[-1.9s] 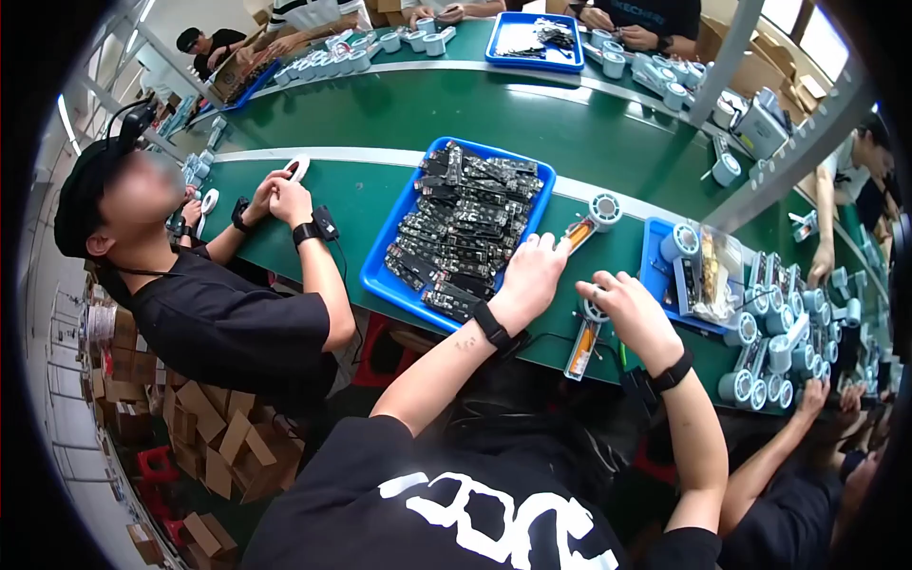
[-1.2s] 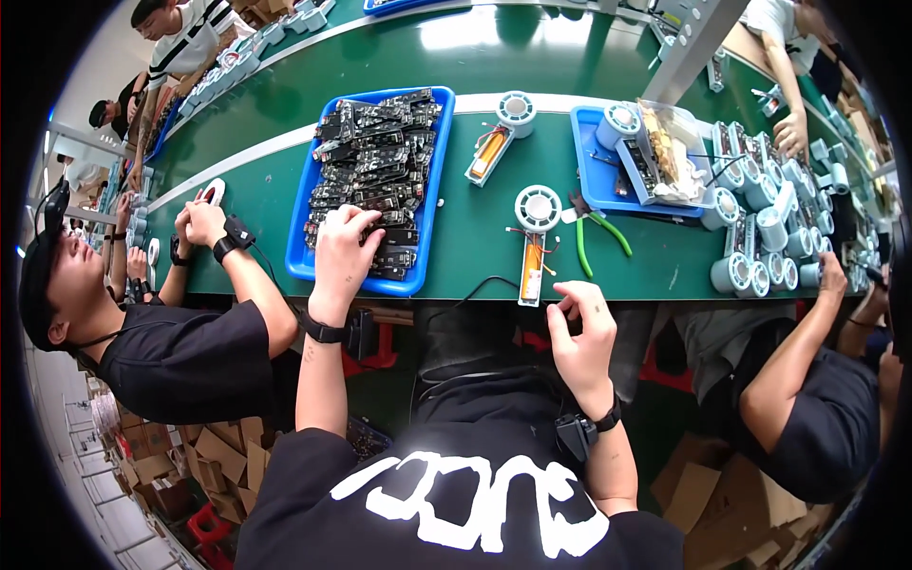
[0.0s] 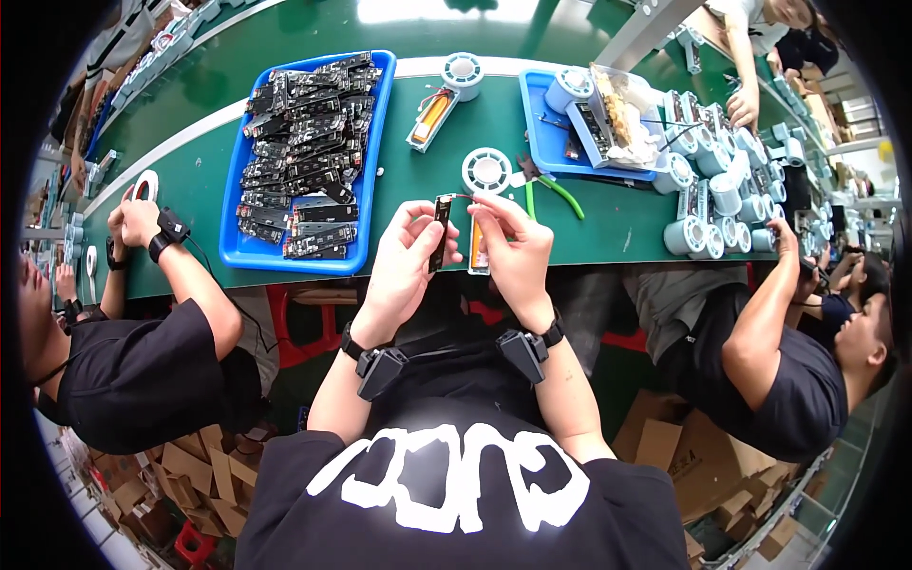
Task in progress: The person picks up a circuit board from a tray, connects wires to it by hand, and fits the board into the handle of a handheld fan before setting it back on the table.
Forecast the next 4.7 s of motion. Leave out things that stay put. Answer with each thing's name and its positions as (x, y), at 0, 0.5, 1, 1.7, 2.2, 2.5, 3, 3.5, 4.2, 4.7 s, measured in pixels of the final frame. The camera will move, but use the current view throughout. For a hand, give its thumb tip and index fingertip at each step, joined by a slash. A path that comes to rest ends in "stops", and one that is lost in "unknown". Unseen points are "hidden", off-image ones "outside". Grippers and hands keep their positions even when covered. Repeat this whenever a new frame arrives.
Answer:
narrow black circuit board: (439, 232) (431, 235) (443, 235) (446, 235) (445, 234) (444, 232) hidden hidden (468, 259) (487, 176)
left hand: (436, 221)/(440, 206) (429, 224)/(430, 189) (447, 228)/(446, 192) (453, 236)/(449, 196) (457, 239)/(453, 199) (452, 238)/(454, 201) (445, 238)/(460, 206) (445, 241)/(461, 205) (469, 266)/(470, 230) (490, 227)/(483, 212)
right hand: (474, 212)/(475, 197) (493, 205)/(493, 196) (485, 208)/(483, 195) (465, 216)/(464, 205) (465, 218)/(465, 209) (463, 219)/(463, 212) (466, 222)/(469, 213) (465, 216)/(465, 210) (468, 278)/(485, 244) (482, 182)/(498, 170)

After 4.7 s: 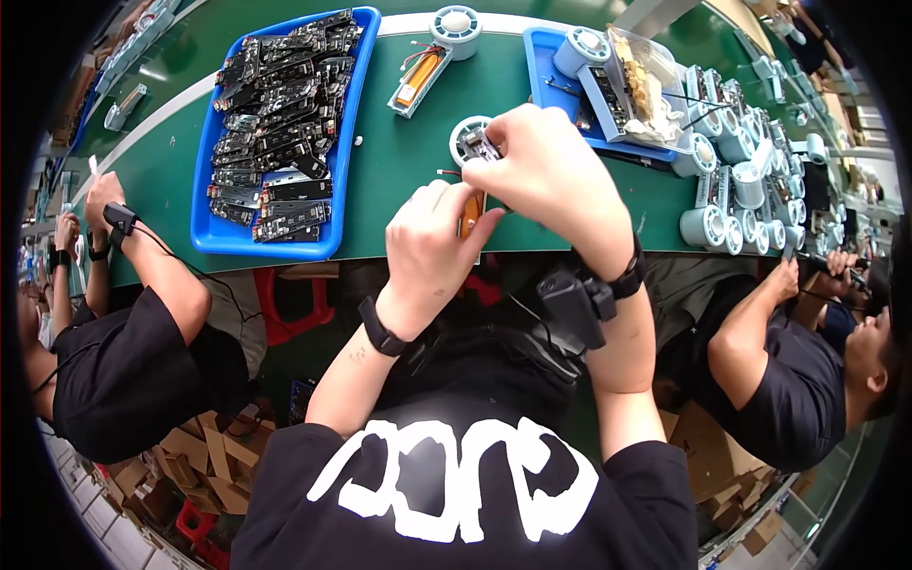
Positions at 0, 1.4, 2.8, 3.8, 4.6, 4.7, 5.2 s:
narrow black circuit board: (480, 148) (536, 224) (515, 219) (512, 219) (512, 206) (511, 204) (508, 190)
left hand: (484, 206)/(475, 189) (495, 207)/(495, 186) (490, 200)/(499, 184) (483, 206)/(489, 190) (487, 203)/(485, 191) (487, 203)/(487, 189) (487, 219)/(484, 205)
right hand: (473, 155)/(493, 140) (531, 216)/(523, 174) (515, 229)/(512, 182) (509, 231)/(505, 186) (522, 217)/(505, 183) (522, 216)/(503, 182) (522, 212)/(497, 177)

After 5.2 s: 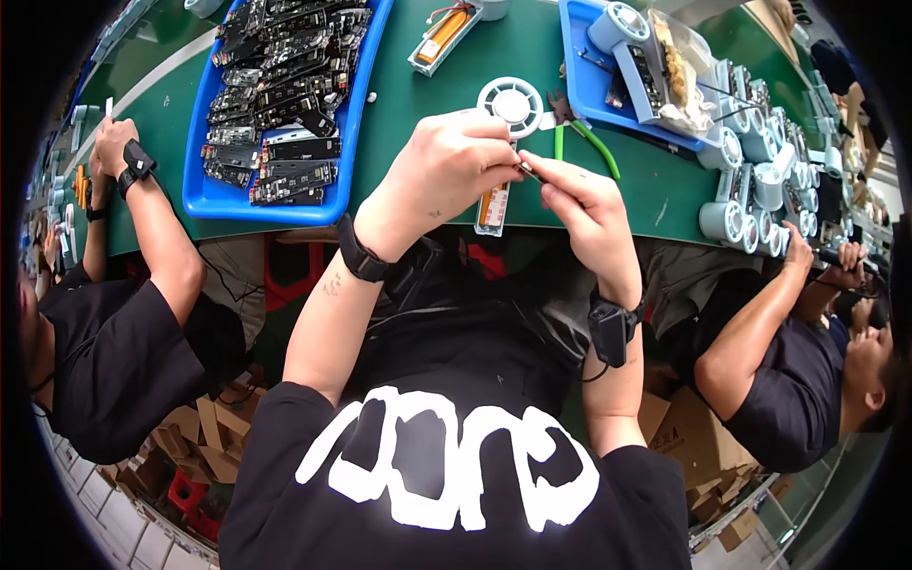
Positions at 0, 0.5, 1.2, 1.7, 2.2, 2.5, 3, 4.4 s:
narrow black circuit board: (532, 174) (524, 195) (524, 196) (525, 202) (536, 206) (541, 206) (544, 206) (529, 197)
left hand: (508, 203)/(507, 187) (503, 194)/(506, 178) (506, 192)/(503, 177) (507, 197)/(504, 184) (514, 198)/(510, 182) (520, 204)/(517, 184) (522, 205)/(511, 190) (508, 181)/(506, 167)
right hand: (544, 198)/(521, 159) (536, 211)/(513, 174) (538, 210)/(513, 174) (536, 215)/(515, 178) (540, 217)/(524, 185) (545, 215)/(532, 186) (546, 214)/(531, 185) (525, 209)/(523, 166)

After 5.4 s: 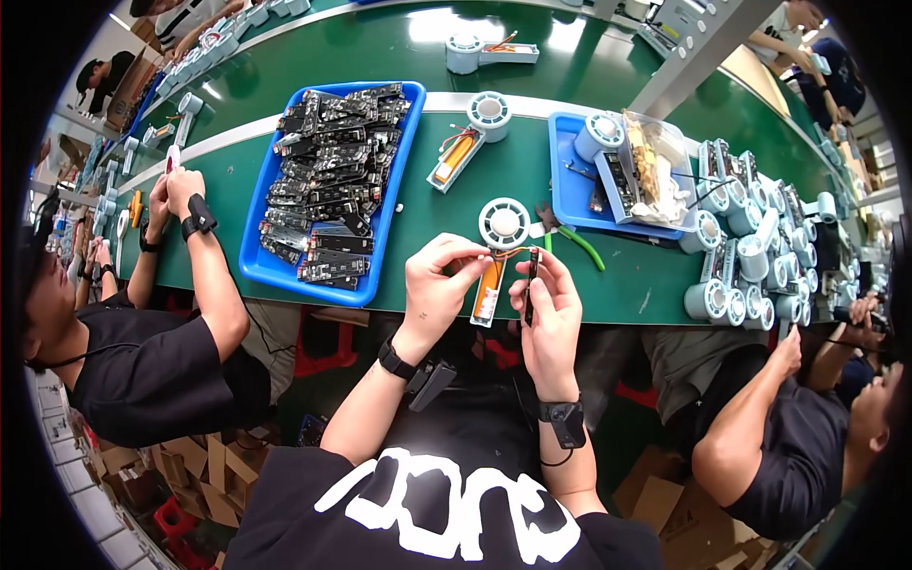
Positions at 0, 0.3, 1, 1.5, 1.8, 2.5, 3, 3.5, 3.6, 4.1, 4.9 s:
narrow black circuit board: (532, 285) (537, 282) (557, 280) (538, 289) (546, 298) (534, 299) (534, 297) (531, 296) (531, 296) (527, 292) (522, 288)
left hand: (487, 262)/(486, 248) (504, 275)/(504, 266) (520, 279)/(519, 269) (509, 275)/(504, 270) (515, 278)/(510, 274) (516, 286)/(511, 276) (503, 286)/(504, 280) (509, 284)/(497, 281) (510, 284)/(498, 281) (507, 286)/(503, 272) (501, 282)/(499, 269)
right hand: (536, 278)/(537, 247) (533, 277)/(542, 246) (548, 280)/(559, 251) (543, 285)/(545, 256) (541, 306)/(549, 277) (527, 311)/(536, 279) (530, 309)/(533, 277) (529, 309)/(530, 275) (530, 309)/(529, 274) (530, 304)/(526, 272) (525, 299)/(520, 268)

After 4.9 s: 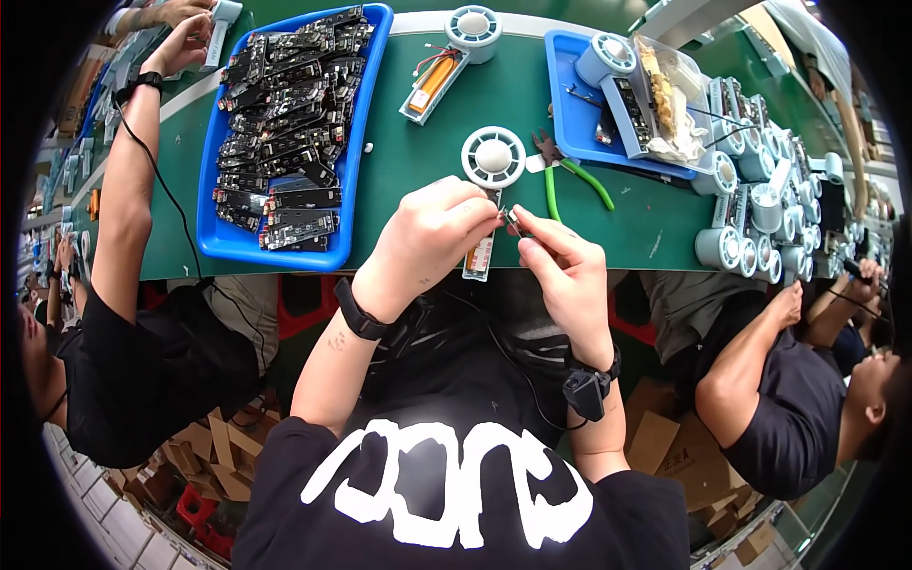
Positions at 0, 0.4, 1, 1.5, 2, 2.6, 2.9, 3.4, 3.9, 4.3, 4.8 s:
narrow black circuit board: (517, 229) (511, 224) (515, 221) (545, 211) (556, 213) (551, 221) (523, 211) (513, 209) (513, 214) (498, 203) (541, 219)
left hand: (492, 225)/(490, 210) (485, 219)/(488, 202) (492, 222)/(495, 206) (507, 210)/(499, 193) (500, 194)/(497, 190) (500, 197)/(495, 187) (487, 215)/(485, 212) (468, 239)/(478, 203) (468, 236)/(473, 195) (478, 212)/(472, 201) (509, 207)/(495, 200)
right hand: (521, 242)/(513, 206) (518, 237)/(504, 202) (532, 234)/(510, 206) (547, 215)/(535, 187) (557, 201)/(547, 177) (553, 206)/(543, 184) (528, 223)/(521, 199) (517, 218)/(508, 192) (516, 224)/(508, 197) (506, 217)/(504, 190) (540, 209)/(534, 187)

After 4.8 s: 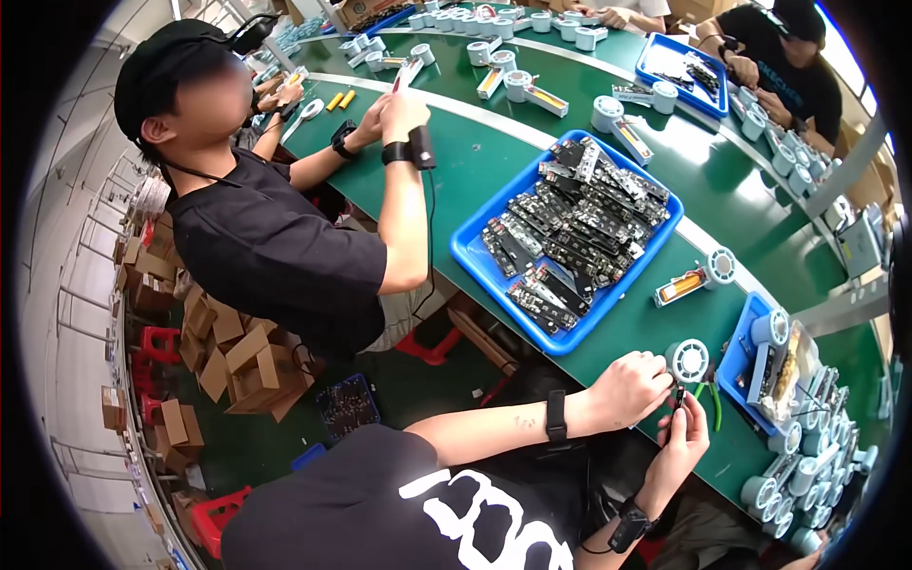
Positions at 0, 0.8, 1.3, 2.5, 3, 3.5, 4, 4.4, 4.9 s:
narrow black circuit board: (674, 413) (673, 418) (666, 398) (665, 396) (666, 400) (657, 392) (660, 389) (663, 391) (700, 402)
light blue handheld fan with open handle: (673, 379) (673, 379) (673, 379) (673, 379) (673, 379) (670, 377) (669, 375) (670, 376) (705, 370)
left hand: (666, 394)/(662, 384) (661, 398)/(660, 393) (638, 399)/(656, 383) (637, 395)/(663, 370) (638, 392)/(663, 370) (630, 396)/(660, 374) (628, 397)/(661, 377) (629, 400)/(658, 384) (630, 379)/(643, 375)
right hand: (679, 407)/(683, 390) (676, 412)/(680, 397) (661, 408)/(669, 389) (660, 404)/(669, 386) (659, 404)/(675, 388) (659, 396)/(675, 380) (661, 393)/(676, 378) (658, 396)/(680, 378) (686, 395)/(718, 372)

